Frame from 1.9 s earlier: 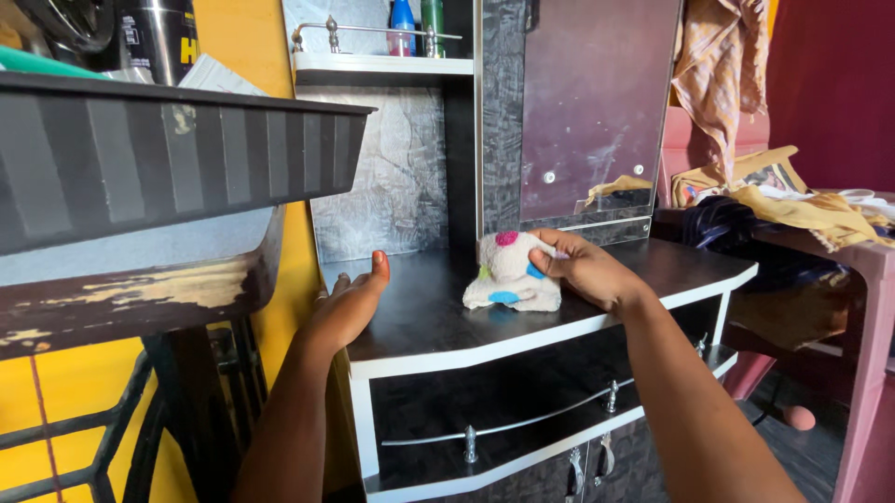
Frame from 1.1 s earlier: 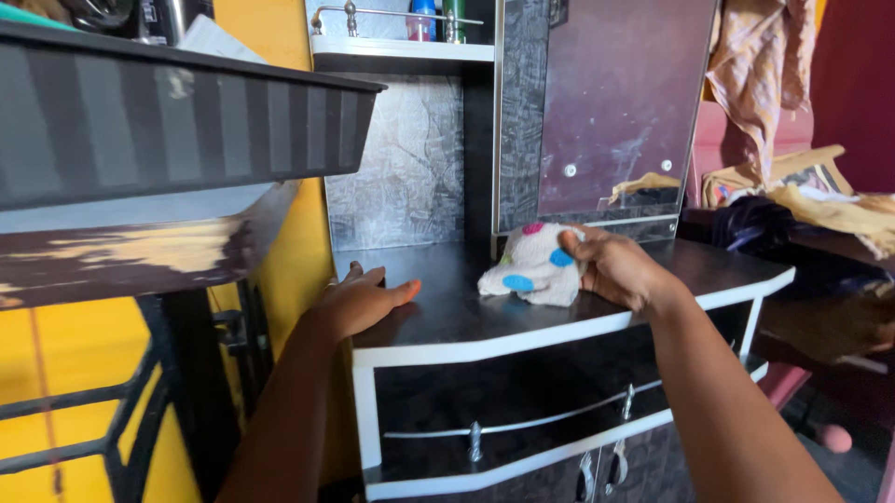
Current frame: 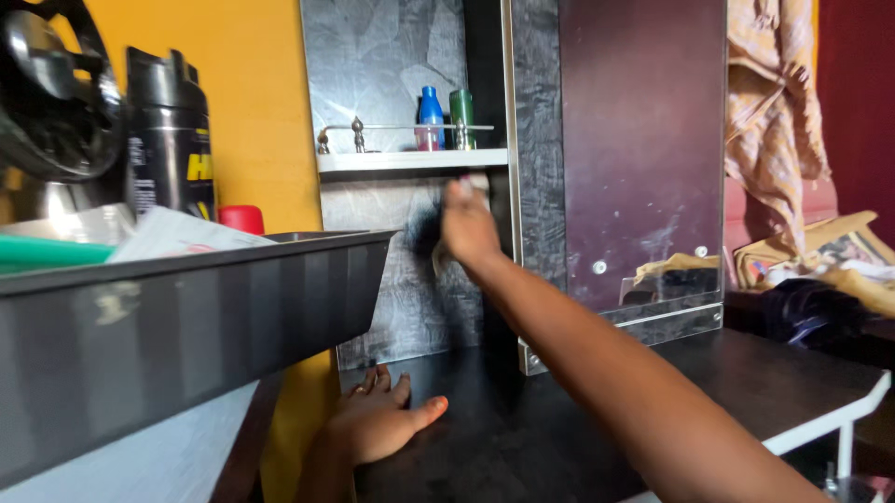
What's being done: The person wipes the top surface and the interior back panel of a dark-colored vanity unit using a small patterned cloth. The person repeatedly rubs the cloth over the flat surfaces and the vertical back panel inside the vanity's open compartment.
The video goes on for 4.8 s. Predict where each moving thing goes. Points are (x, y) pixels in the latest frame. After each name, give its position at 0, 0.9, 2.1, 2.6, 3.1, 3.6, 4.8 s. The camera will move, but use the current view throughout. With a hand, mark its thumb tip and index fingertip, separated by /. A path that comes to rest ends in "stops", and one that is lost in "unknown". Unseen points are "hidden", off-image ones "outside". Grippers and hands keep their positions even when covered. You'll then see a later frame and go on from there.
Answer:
white polka-dot cloth: (473, 189) (420, 269) hidden hidden hidden (389, 328) (417, 313)
left hand: (438, 402)/(400, 376) (442, 393)/(409, 370) (441, 391)/(411, 369) (442, 389)/(412, 367) (442, 389)/(414, 367) (442, 393)/(414, 362) (439, 392)/(412, 371)
right hand: (456, 192)/(461, 192) (437, 287)/(416, 246) (366, 263)/(362, 253) (376, 238)/(368, 225) (398, 256)/(388, 245) (392, 311)/(385, 303) (418, 328)/(404, 318)

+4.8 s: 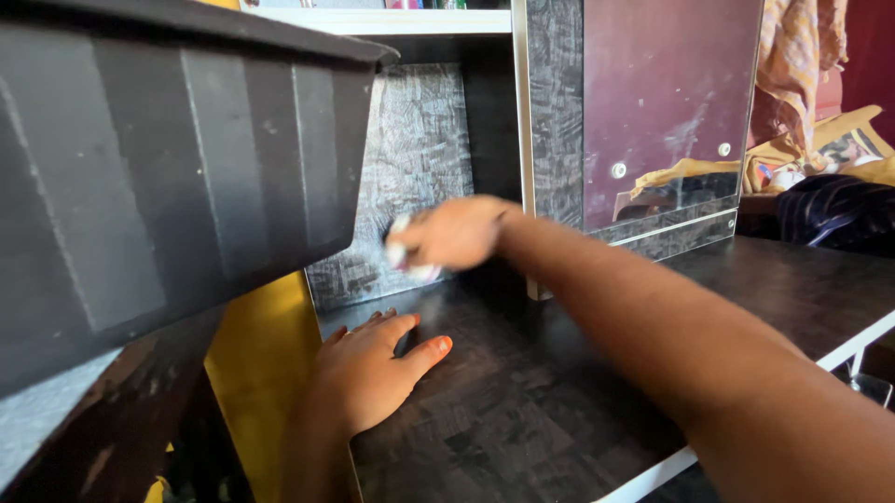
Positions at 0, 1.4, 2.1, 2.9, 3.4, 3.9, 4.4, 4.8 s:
white polka-dot cloth: (404, 249) hidden (458, 265) (443, 125) (443, 145) (401, 192) (327, 208) (355, 126)
right hand: (407, 267)/(388, 256) (435, 215)/(428, 210) (458, 255)/(451, 248) (429, 149)/(464, 91) (434, 187)/(462, 109) (430, 209)/(400, 156) (379, 215)/(312, 177) (379, 145)/(342, 112)

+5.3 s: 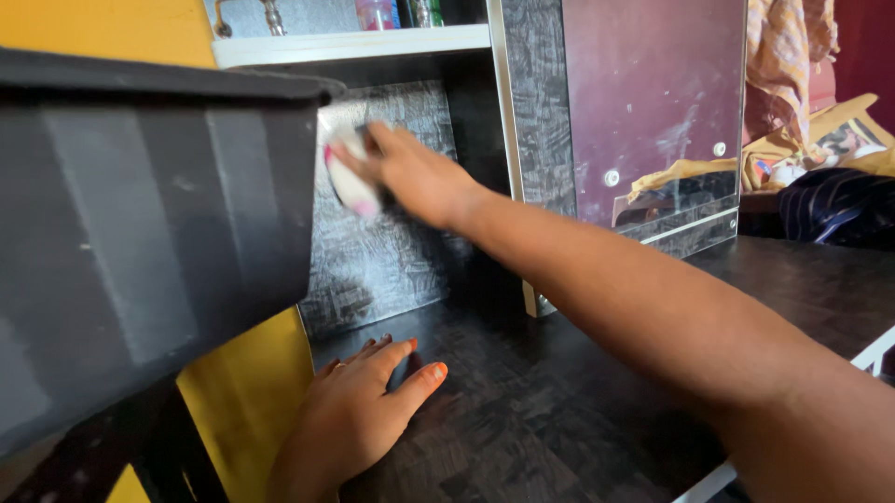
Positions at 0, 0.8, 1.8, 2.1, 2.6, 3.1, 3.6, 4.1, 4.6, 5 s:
white polka-dot cloth: (352, 173) (308, 155) (367, 171) (327, 292) (318, 295) (321, 301) (357, 237) (398, 213) (449, 285) (381, 253)
left hand: (436, 370)/(403, 341) (433, 370)/(407, 339) (437, 365)/(412, 337) (427, 360)/(430, 336) (428, 364)/(438, 357) (444, 394)/(465, 376) (445, 399)/(458, 375) stops
right hand: (359, 170)/(357, 155) (334, 172)/(276, 145) (356, 173)/(374, 170) (328, 291)/(305, 277) (337, 296)/(312, 290) (348, 297)/(328, 290) (376, 252)/(349, 253) (408, 227)/(379, 214) (437, 271)/(423, 255) (399, 255)/(384, 257)

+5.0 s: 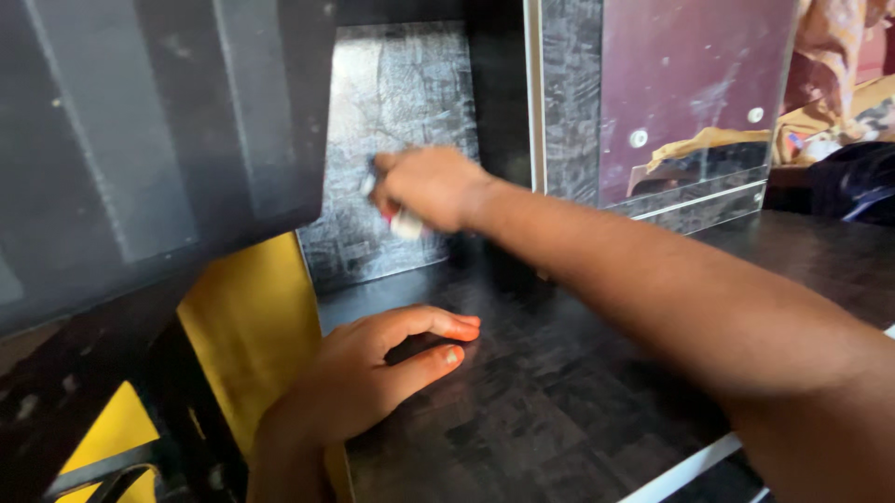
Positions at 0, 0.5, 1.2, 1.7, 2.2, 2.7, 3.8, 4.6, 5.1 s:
white polka-dot cloth: (394, 210) (368, 125) (349, 156) (363, 111) (392, 159) (420, 204) (474, 63) (502, 216) (505, 204)
left hand: (456, 358)/(469, 336) (456, 369)/(468, 341) (462, 382)/(475, 344) (459, 377)/(471, 344) (456, 370)/(467, 341) (459, 367)/(469, 339) (455, 361)/(469, 340) stops
right hand: (413, 212)/(398, 214) (399, 155)/(364, 129) (363, 166)/(325, 115) (381, 131)/(353, 85) (366, 131)/(367, 135) (425, 197)/(415, 193) (483, 134)/(498, 130) (515, 259)/(519, 247) (505, 257)/(509, 242)

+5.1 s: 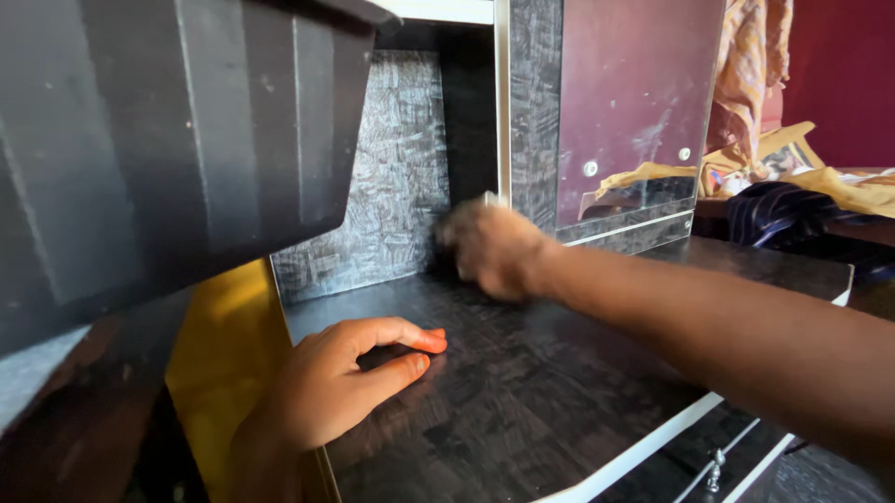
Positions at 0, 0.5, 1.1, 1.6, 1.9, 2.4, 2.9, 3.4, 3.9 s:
white polka-dot cloth: (468, 219) (462, 198) (458, 209) (462, 131) (477, 220) (466, 135) (466, 110) (422, 70) (397, 65)
right hand: (469, 269)/(472, 254) (458, 246)/(462, 228) (458, 259)/(459, 239) (464, 192)/(462, 170) (482, 268)/(473, 245) (453, 193)/(452, 172) (462, 164)/(463, 165) (484, 22)/(473, 22) outside

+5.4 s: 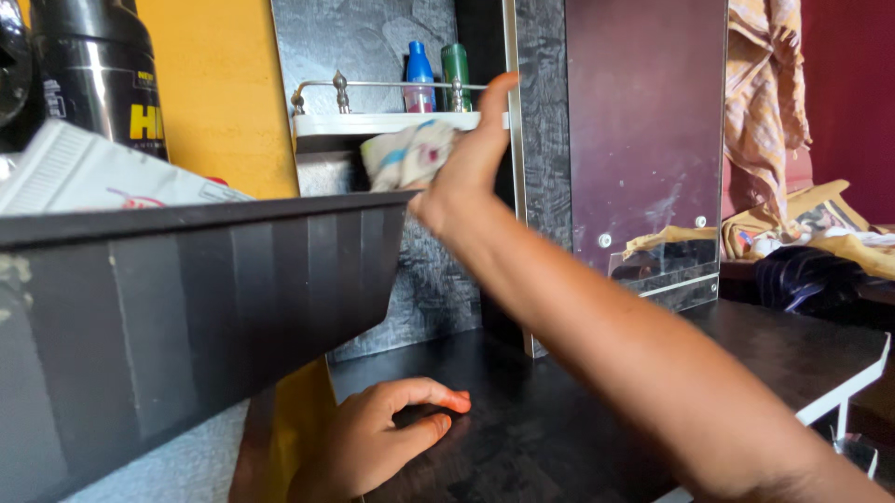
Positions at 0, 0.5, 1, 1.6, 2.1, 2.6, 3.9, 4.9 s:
white polka-dot cloth: (408, 155) (348, 168) (349, 175) (443, 285) (424, 342) (411, 369) (423, 228) (444, 190)
left hand: (446, 422)/(460, 405) (451, 426)/(465, 409) (453, 427)/(465, 412) (445, 410)/(447, 372) (411, 375)/(405, 379) (404, 371)/(400, 368) (442, 397)/(451, 364) (445, 405)/(462, 398)
right hand: (508, 80)/(405, 103) (449, 91)/(347, 112) (425, 100)/(331, 126) (449, 262)/(423, 266) (427, 312)/(401, 291) (436, 324)/(413, 298) (439, 214)/(456, 187) (444, 231)/(443, 173)

